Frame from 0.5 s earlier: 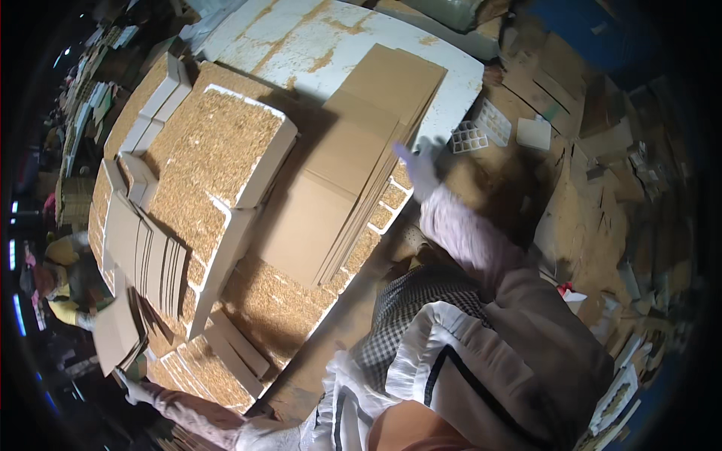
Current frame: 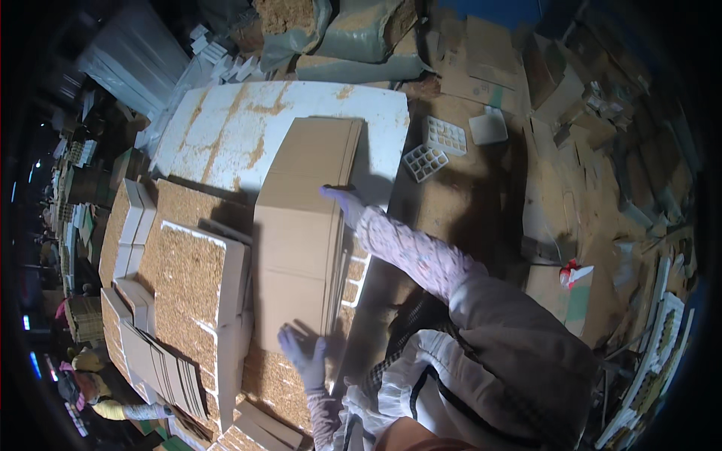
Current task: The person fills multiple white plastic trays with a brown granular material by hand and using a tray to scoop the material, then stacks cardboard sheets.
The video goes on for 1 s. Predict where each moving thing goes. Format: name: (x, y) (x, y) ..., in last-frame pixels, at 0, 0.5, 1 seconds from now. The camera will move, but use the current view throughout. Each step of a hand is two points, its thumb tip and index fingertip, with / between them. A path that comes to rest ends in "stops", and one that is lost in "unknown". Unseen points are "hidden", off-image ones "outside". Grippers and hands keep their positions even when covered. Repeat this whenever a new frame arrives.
stack of large flattened cardboard sheets: (303, 225) (410, 54) (496, 78)
left hand: (325, 339)/(285, 327) (349, 165)/(292, 131) (445, 154)/(440, 146)
right hand: (321, 190)/(321, 189) (448, 59)/(432, 60) (527, 77)/(522, 71)

